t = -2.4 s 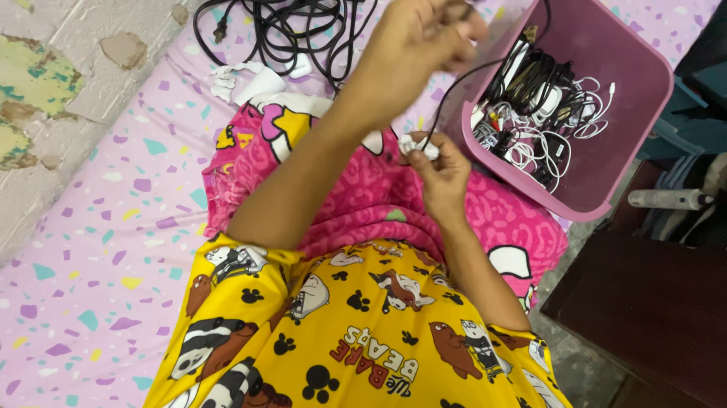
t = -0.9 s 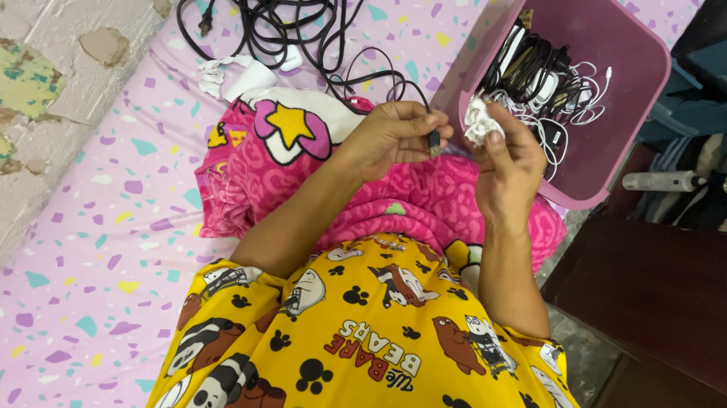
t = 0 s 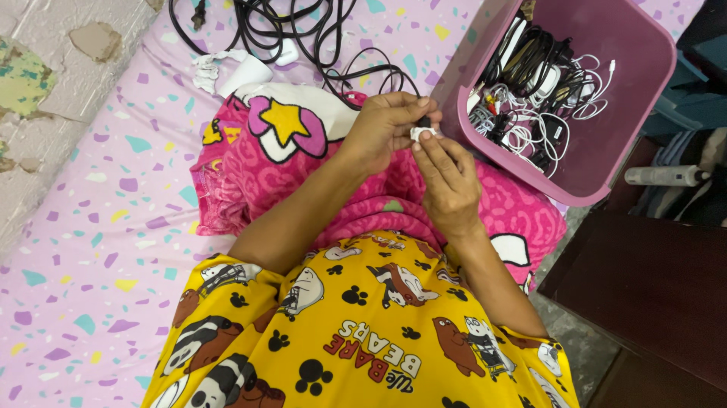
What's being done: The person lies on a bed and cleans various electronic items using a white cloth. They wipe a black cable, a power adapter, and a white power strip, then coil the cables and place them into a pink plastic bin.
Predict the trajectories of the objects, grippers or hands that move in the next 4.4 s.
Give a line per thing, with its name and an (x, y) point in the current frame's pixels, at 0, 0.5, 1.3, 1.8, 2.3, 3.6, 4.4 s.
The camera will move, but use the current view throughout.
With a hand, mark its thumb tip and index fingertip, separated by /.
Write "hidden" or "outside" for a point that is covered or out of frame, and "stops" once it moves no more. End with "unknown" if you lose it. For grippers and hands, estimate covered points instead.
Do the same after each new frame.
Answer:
crumpled white wiping cloth: (424, 134) (429, 117) (449, 134) (439, 120) (435, 131) (409, 135) (449, 116)
thin black USB cable: (392, 70) (396, 72) (398, 72) (398, 71) (398, 74) (407, 83) (416, 97)
left hand: (422, 101)/(429, 106) (427, 111)/(432, 113) (430, 106)/(436, 114) (427, 107)/(434, 114) (427, 107)/(437, 112) (405, 102)/(419, 99) (408, 119)/(415, 101)
right hand: (430, 163)/(418, 143) (437, 147)/(427, 125) (466, 148)/(456, 132) (437, 146)/(426, 125) (436, 153)/(429, 137) (416, 159)/(406, 139) (446, 131)/(459, 104)

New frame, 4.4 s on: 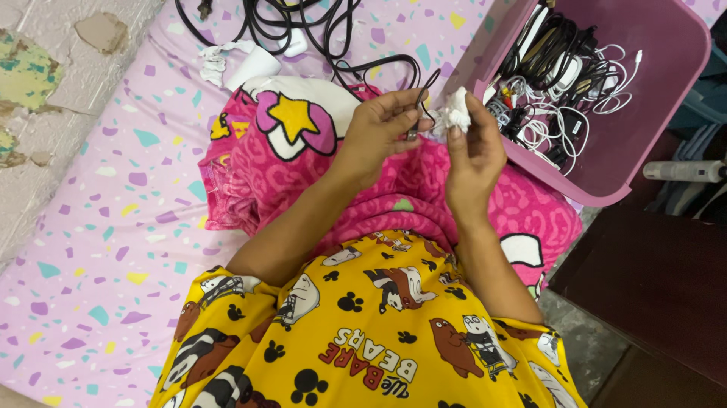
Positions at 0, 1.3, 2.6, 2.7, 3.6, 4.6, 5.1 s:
crumpled white wiping cloth: (457, 111) (430, 119) (456, 102) (460, 97) stops
thin black USB cable: (423, 91) (441, 97) (434, 127) (434, 127) (427, 128) (436, 137) (432, 129)
left hand: (415, 114)/(422, 95) (424, 135)/(417, 99) (420, 151)/(425, 142) (415, 156)/(421, 148) (414, 150)/(425, 156) (426, 148)/(437, 152) (428, 147)/(439, 144)
right hand: (453, 126)/(467, 98) (438, 129)/(421, 113) (466, 89)/(450, 85) (472, 84)/(456, 79) (462, 87)/(452, 84) stops

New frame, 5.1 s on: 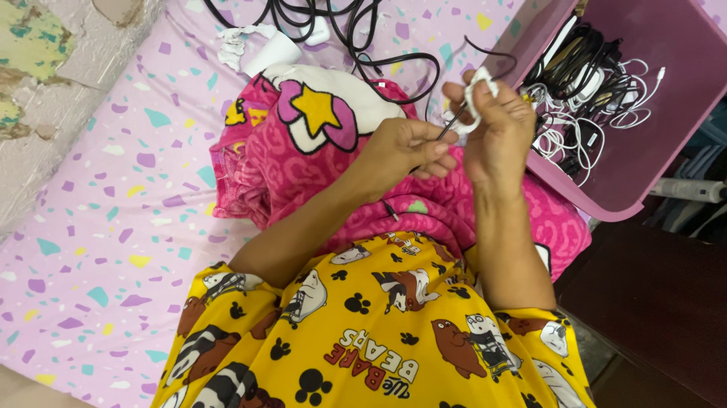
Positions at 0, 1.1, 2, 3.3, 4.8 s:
crumpled white wiping cloth: (477, 95) (479, 92) (481, 93) (470, 98) (455, 102)
thin black USB cable: (448, 127) (444, 135) (426, 167) (423, 184) (372, 225)
left hand: (443, 146)/(453, 143) (433, 152)/(446, 158) (442, 133)/(456, 140) (450, 127)/(462, 137) (442, 121)/(454, 140)
right hand: (482, 82)/(472, 79) (486, 80)/(473, 78) (482, 78)/(474, 76) (471, 86)/(461, 89) (455, 95)/(445, 91)

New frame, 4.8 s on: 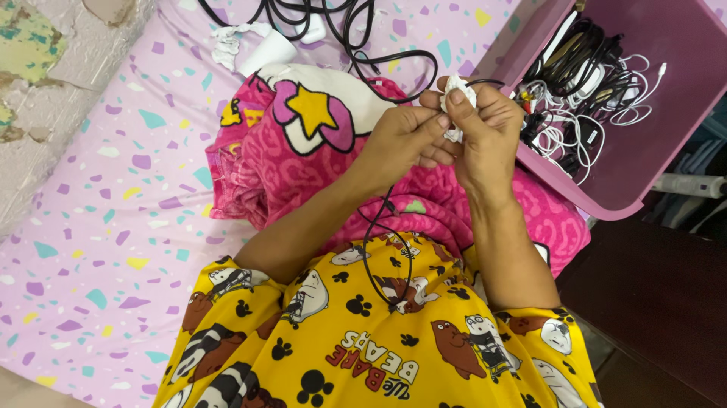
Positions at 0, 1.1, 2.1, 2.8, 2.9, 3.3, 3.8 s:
crumpled white wiping cloth: (457, 100) (470, 93) (489, 88) (480, 93) (480, 92) (474, 102) (476, 98)
left hand: (443, 119)/(455, 138) (449, 123)/(463, 136) (451, 141)/(465, 149) (448, 138)/(464, 143) (449, 132)/(463, 137) (450, 129)/(464, 135) (455, 116)/(466, 132)
right hand: (456, 92)/(446, 88) (467, 82)/(456, 78) (489, 76)/(479, 70) (483, 81)/(471, 78) (480, 83)/(469, 79) (474, 88)/(463, 83) (478, 90)/(465, 87)

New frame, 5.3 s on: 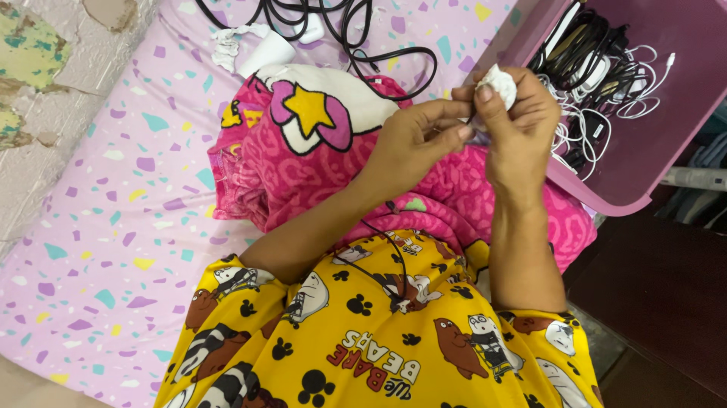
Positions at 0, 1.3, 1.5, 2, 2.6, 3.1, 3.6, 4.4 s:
crumpled white wiping cloth: (496, 87) (511, 80) (465, 108) (487, 92) (463, 112) (524, 90) (462, 109) (466, 106)
left hand: (464, 133)/(474, 112) (452, 129)/(452, 128) (450, 131)/(446, 132) (455, 132)/(456, 135) (457, 134)/(455, 137) (455, 132)/(455, 135) (453, 129)/(448, 135) (457, 127)/(455, 132)
right hand: (483, 86)/(482, 81) (513, 83)/(519, 66) (474, 114)/(478, 104) (487, 95)/(495, 80) (475, 121)/(477, 98) (533, 100)/(544, 75) (481, 115)/(481, 101) (477, 114)/(481, 96)

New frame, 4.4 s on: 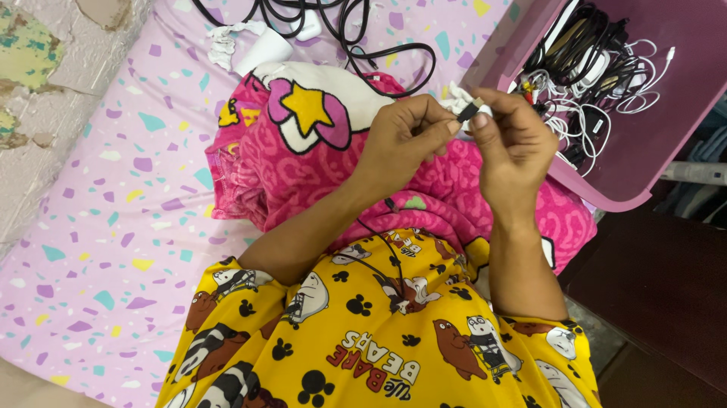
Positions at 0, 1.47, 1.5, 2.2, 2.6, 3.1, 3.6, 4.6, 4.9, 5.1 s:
crumpled white wiping cloth: (463, 104) (436, 103) (435, 103) (443, 113) hidden hidden hidden hidden hidden hidden
thin black USB cable: (375, 232) (365, 229) (365, 230) (458, 199) (491, 166) (496, 136) (472, 145) (460, 136) (471, 142) (473, 132)
left hand: (455, 126)/(453, 130) (446, 74)/(455, 60) (451, 70)/(459, 57) (488, 29)/(501, 27) (512, 99)/(527, 89) (514, 117)/(518, 113) (506, 105)/(507, 115) (495, 100)/(499, 99) (483, 104)/(478, 109) (474, 87)/(473, 95)
right hand: (475, 112)/(478, 94) (437, 108)/(430, 102) (437, 105)/(428, 101) (502, 134)/(495, 134) (558, 90)/(546, 94) (544, 82)/(541, 83) (531, 77)/(534, 60) (513, 90)/(521, 98) (504, 93)/(509, 104) (506, 116)/(503, 110)

